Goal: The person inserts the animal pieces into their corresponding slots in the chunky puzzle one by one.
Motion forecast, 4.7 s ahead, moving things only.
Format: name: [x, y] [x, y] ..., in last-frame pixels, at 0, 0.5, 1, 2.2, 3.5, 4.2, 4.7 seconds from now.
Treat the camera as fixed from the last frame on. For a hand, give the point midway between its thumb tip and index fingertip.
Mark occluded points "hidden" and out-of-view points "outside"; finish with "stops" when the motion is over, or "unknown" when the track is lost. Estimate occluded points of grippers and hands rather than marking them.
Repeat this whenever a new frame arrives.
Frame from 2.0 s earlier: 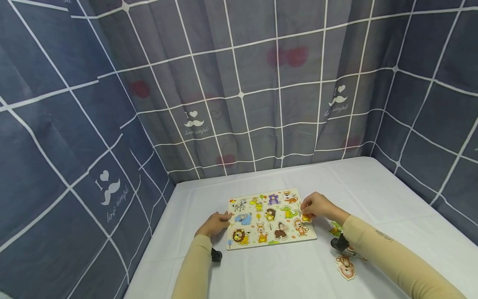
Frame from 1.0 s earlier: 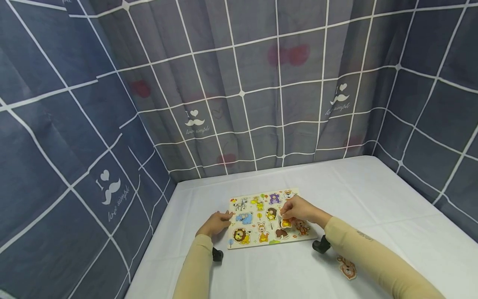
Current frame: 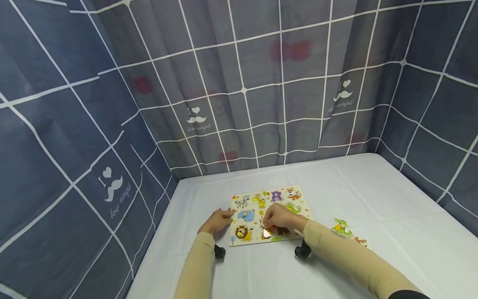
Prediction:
right hand: [263, 228] [261, 230] [262, 231] [302, 221] [341, 230] [341, 229] [336, 226]

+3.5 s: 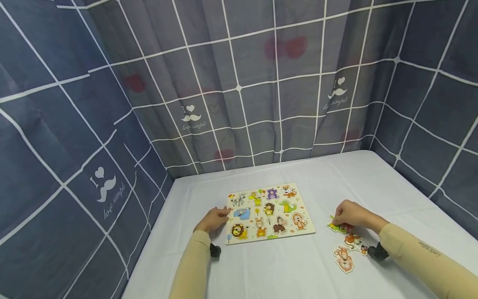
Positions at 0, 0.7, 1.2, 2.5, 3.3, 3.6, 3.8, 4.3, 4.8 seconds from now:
green crocodile puzzle piece: [338, 227] [336, 226] [332, 222] [308, 213] [292, 210] [289, 208] stops
right hand: [336, 227] [336, 226] [331, 223] [306, 212] [293, 209] [291, 208] [288, 207] stops

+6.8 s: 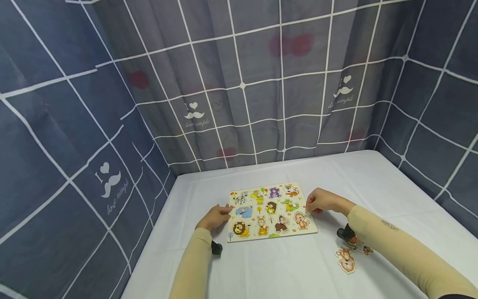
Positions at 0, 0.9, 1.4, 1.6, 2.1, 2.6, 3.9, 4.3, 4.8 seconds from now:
orange tiger puzzle piece: [357, 244] [357, 244] [357, 244] [357, 244] [357, 244] [355, 243] [352, 243] [350, 242] [345, 237]
right hand: [308, 213] [340, 233] [359, 243] [361, 245] [361, 246] [359, 247] [355, 245] [354, 244] [347, 238]

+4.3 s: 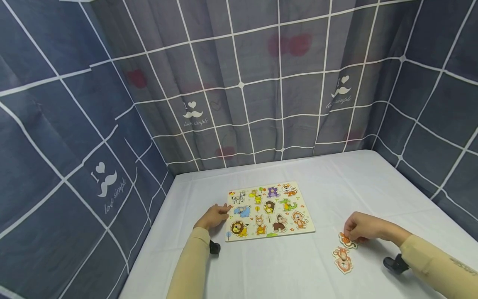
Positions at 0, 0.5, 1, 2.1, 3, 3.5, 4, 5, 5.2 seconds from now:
orange tiger puzzle piece: [347, 241] [343, 236] [336, 229] [318, 214] [306, 202] [303, 199] [298, 197] [291, 192] [290, 192]
right hand: [351, 243] [344, 238] [336, 230] [319, 215] [306, 204] [303, 200] [298, 198] [291, 193] [290, 194]

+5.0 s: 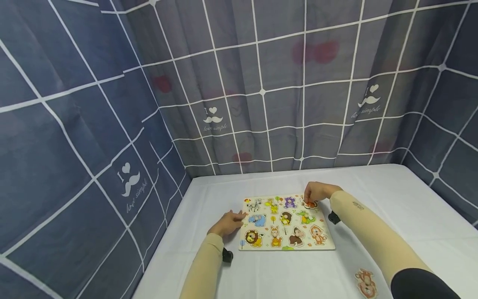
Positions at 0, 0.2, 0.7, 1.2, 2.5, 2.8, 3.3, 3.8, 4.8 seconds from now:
right hand: [309, 205] [309, 205] [308, 206] [307, 206] [315, 204] [313, 208] [318, 218] [325, 228] [346, 250]

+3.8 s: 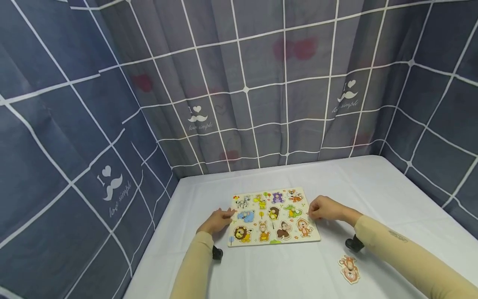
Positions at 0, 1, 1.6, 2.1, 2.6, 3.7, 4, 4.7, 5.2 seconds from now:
light brown monkey puzzle piece: [349, 269] [349, 269] [349, 269] [349, 269] [349, 269] [349, 274] [348, 273] [345, 272] [335, 264]
right hand: [310, 220] [330, 240] [348, 261] [348, 268] [348, 272] [355, 274] [356, 275] [353, 274] [343, 269]

